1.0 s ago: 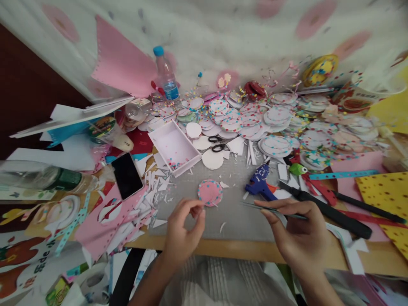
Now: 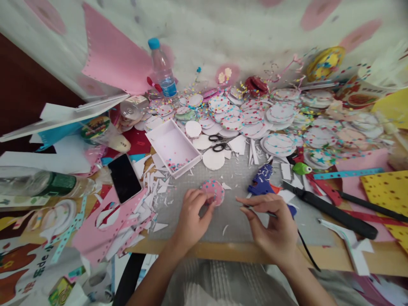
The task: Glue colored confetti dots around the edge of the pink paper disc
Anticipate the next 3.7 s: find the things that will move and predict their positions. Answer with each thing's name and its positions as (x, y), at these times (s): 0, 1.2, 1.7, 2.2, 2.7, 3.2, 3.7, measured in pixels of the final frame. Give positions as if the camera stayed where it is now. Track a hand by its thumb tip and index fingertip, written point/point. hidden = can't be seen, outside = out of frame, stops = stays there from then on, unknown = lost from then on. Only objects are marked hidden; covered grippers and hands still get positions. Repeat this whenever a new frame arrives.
pink paper disc with confetti dots: (212, 193) (214, 202) (160, 182) (199, 183) (205, 191) stops
teal tweezers: (260, 210) (269, 207) (317, 217) (249, 231) (293, 210) (251, 208) (252, 207)
left hand: (213, 202)/(216, 201) (207, 214)/(216, 212) (153, 198)/(160, 198) (197, 204)/(199, 204) (205, 211)/(207, 198) (214, 213)/(218, 211) (213, 212)/(218, 217)
right hand: (245, 207)/(256, 214) (254, 206)/(271, 211) (297, 215)/(331, 225) (236, 232)/(260, 237) (277, 207)/(304, 214) (246, 208)/(264, 208) (248, 207)/(264, 207)

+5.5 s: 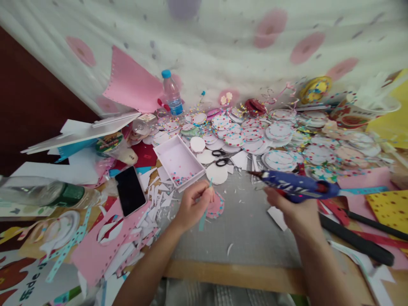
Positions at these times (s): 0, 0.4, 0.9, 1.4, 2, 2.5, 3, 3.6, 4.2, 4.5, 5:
teal tweezers: (205, 208) (206, 213) (207, 213) (208, 214) (208, 214) (207, 213) (205, 209) (240, 205) (249, 190) (246, 191) (242, 194)
blue hot glue gun: (293, 184) (267, 199) (261, 202) (260, 202) (261, 202) (266, 199) (266, 199) (270, 200) stops
left hand: (211, 188)/(208, 205) (212, 198)/(206, 213) (214, 202)/(199, 211) (215, 203)/(199, 213) (215, 203)/(200, 213) (214, 200)/(208, 217) (202, 184)/(208, 198) (220, 182)/(221, 199) (221, 220)/(215, 187) (220, 216)/(213, 191) (222, 218)/(213, 193)
right hand: (266, 190)/(277, 188) (249, 201)/(251, 193) (247, 203)/(247, 194) (245, 203)/(247, 194) (246, 204)/(247, 193) (251, 197)/(255, 189) (277, 212)/(277, 198) (235, 201)/(236, 211) (247, 186)/(250, 186) (242, 187)/(244, 186) (239, 190)/(241, 189)

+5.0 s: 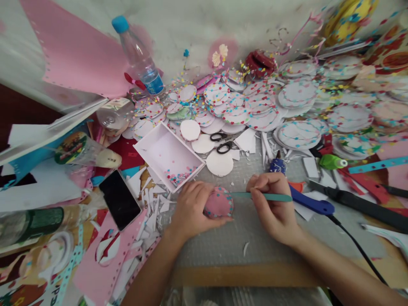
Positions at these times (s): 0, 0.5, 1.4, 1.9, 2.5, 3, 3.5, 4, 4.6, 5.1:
teal tweezers: (260, 196) (256, 196) (262, 193) (257, 195) (257, 195) (258, 191) (257, 190) (255, 188) (254, 188) (257, 186)
right hand: (254, 190)/(257, 189) (251, 191)/(253, 189) (256, 187)/(259, 187) (252, 190)/(255, 190) (252, 191)/(256, 192) (254, 184)/(259, 185) (255, 183)/(258, 180) (253, 181)/(255, 179) (251, 180)/(255, 179) (253, 180)/(264, 184)

